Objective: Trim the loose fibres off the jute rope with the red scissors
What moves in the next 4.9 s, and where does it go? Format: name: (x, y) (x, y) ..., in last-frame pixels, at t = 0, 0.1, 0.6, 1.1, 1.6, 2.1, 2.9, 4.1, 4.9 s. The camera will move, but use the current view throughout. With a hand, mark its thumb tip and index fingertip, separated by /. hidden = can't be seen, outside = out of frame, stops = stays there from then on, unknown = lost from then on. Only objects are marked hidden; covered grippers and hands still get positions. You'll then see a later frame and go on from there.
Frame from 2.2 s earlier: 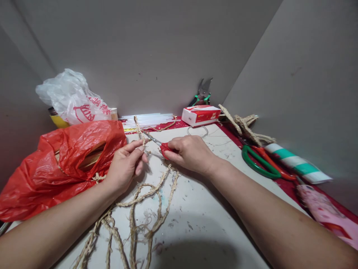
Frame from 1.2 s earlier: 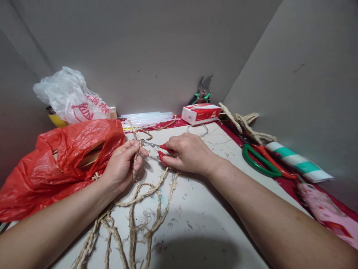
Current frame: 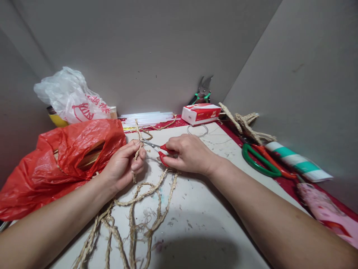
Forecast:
small red-handled scissors: (158, 149) (158, 149) (158, 149) (158, 137) (171, 130) (172, 133) (158, 139) (160, 133) (178, 119)
braided jute rope: (149, 193) (149, 193) (149, 193) (151, 192) (152, 191) (153, 189) (156, 186) stops
left hand: (142, 144)/(139, 151) (142, 145)/(139, 151) (143, 144)/(139, 152) (152, 154)/(149, 157) (151, 152)/(149, 157) (140, 142)/(141, 147) (139, 140)/(141, 147) (132, 136)/(129, 137) (158, 156)/(158, 163)
right hand: (164, 156)/(169, 157) (163, 157)/(169, 157) (163, 155)/(171, 160) (150, 145)/(155, 148) (161, 130)/(162, 137) (171, 139)/(179, 143) (151, 147)/(157, 150) (148, 136)/(148, 143) (170, 120)/(163, 128)

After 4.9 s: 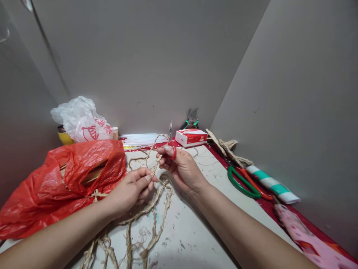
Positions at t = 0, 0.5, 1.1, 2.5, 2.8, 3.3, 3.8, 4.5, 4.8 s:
small red-handled scissors: (172, 145) (165, 147) (161, 157) (148, 170) (148, 169) (159, 156) (172, 147) (168, 148) (149, 170)
braided jute rope: (153, 203) (154, 203) (151, 206) (144, 212) (145, 212) (149, 208) (153, 205) (152, 205) (146, 210)
left hand: (155, 175)/(155, 181) (152, 171)/(154, 174) (141, 162)/(141, 165) (137, 158)/(137, 155) (136, 159)/(136, 156) (146, 165)/(144, 166) (157, 175)/(159, 180) (150, 171)/(152, 169) (142, 165)/(142, 165)
right hand: (165, 146)/(160, 152) (160, 152)/(153, 157) (153, 158)/(151, 159) (148, 175)/(154, 180) (150, 175)/(154, 180) (151, 159)/(153, 168) (163, 151)/(168, 161) (161, 151)/(167, 161) (151, 176)/(161, 180)

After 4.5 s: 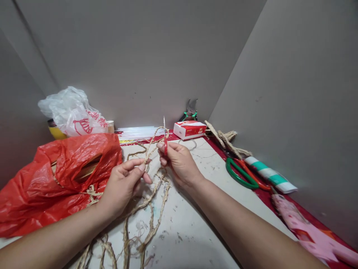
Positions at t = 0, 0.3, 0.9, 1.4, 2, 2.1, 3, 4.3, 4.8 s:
small red-handled scissors: (165, 140) (145, 164) (146, 164) (145, 167) (147, 159) (151, 152) (161, 146) (168, 142) (168, 141)
braided jute rope: (148, 200) (142, 205) (141, 206) (142, 207) (143, 206) (143, 206) (147, 202) stops
left hand: (146, 165)/(148, 163) (138, 159)/(137, 159) (134, 156)/(133, 159) (136, 158)/(135, 158) (134, 158)/(134, 155) (136, 160)/(137, 157) (151, 168)/(149, 164) (149, 165)/(148, 166) (150, 165)/(150, 167)
right hand: (157, 144)/(163, 154) (147, 170)/(157, 174) (148, 171)/(158, 170) (147, 173)/(155, 177) (147, 166)/(156, 176) (146, 160)/(154, 171) (151, 150)/(156, 159) (158, 143)/(161, 153) (159, 144)/(165, 155)

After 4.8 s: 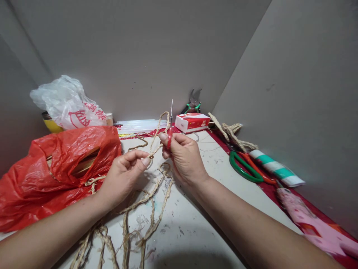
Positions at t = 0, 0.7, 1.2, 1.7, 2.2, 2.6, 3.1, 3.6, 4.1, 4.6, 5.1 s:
small red-handled scissors: (170, 133) (169, 134) (168, 133) (154, 147) (151, 157) (151, 158) (151, 157) stops
braided jute rope: (149, 197) (149, 197) (150, 198) (143, 201) (140, 203) (142, 202) stops
left hand: (151, 159)/(150, 161) (149, 159)/(153, 170) (154, 162)/(162, 167) (139, 150)/(144, 152) (135, 149)/(140, 152) (136, 150)/(139, 153) (135, 149)/(138, 150) stops
right hand: (160, 136)/(167, 148) (160, 137)/(170, 151) (158, 136)/(171, 153) (151, 158)/(164, 161) (155, 165)/(163, 166) (155, 166)/(165, 166) (154, 164)/(165, 165) (155, 163)/(164, 164) (155, 162)/(165, 165) (155, 164)/(164, 165) (155, 161)/(163, 166)

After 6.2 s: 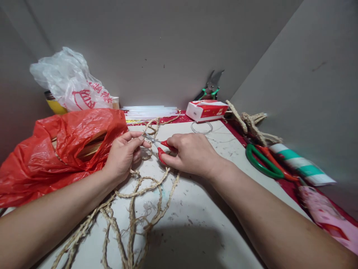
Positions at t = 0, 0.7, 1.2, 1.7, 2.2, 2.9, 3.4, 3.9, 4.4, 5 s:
small red-handled scissors: (158, 146) (159, 145) (158, 145) (161, 138) (158, 145) (169, 132) (177, 121) (169, 127) (184, 117) (192, 114)
braided jute rope: (150, 188) (151, 187) (150, 188) (151, 188) (151, 187) (152, 186) (154, 185) (158, 182) (161, 182) (162, 181)
left hand: (146, 139)/(143, 137) (145, 138)/(140, 134) (148, 140)/(142, 137) (145, 139)/(144, 134) (143, 138)/(141, 136) (145, 138)/(143, 135) (148, 139)/(146, 136) (159, 148)/(156, 138) (161, 147)/(165, 159) (158, 147)/(161, 146)
right hand: (162, 153)/(171, 153) (161, 150)/(169, 156) (160, 153)/(169, 151) (163, 145)/(173, 154) (160, 151)/(169, 151) (167, 139)/(181, 150) (170, 127)/(182, 142) (160, 129)/(164, 140) (174, 120)/(175, 131) (181, 115)/(183, 126)

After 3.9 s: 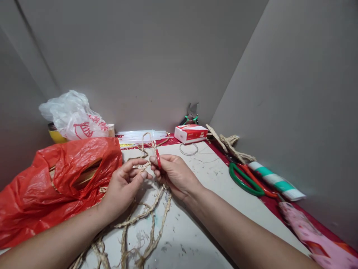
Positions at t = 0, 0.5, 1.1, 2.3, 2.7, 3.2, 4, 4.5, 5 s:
small red-handled scissors: (157, 155) (169, 146) (174, 144) (151, 170) (151, 170) (149, 169) (153, 164) stops
braided jute rope: (150, 208) (152, 207) (153, 207) (140, 217) stops
left hand: (149, 174)/(147, 164) (151, 173)/(156, 184) (149, 173)/(152, 172) (133, 162)/(134, 161) (136, 164)/(135, 170) (136, 165)/(135, 170) (137, 160)/(139, 161) (138, 162)/(138, 157) (138, 162)/(140, 156)
right hand: (149, 157)/(154, 166) (160, 149)/(163, 157) (165, 146)/(169, 153) (154, 177)/(161, 178) (153, 177)/(162, 179) (153, 177)/(163, 181) (156, 172)/(168, 178) (153, 174)/(164, 179) (155, 173)/(165, 179)

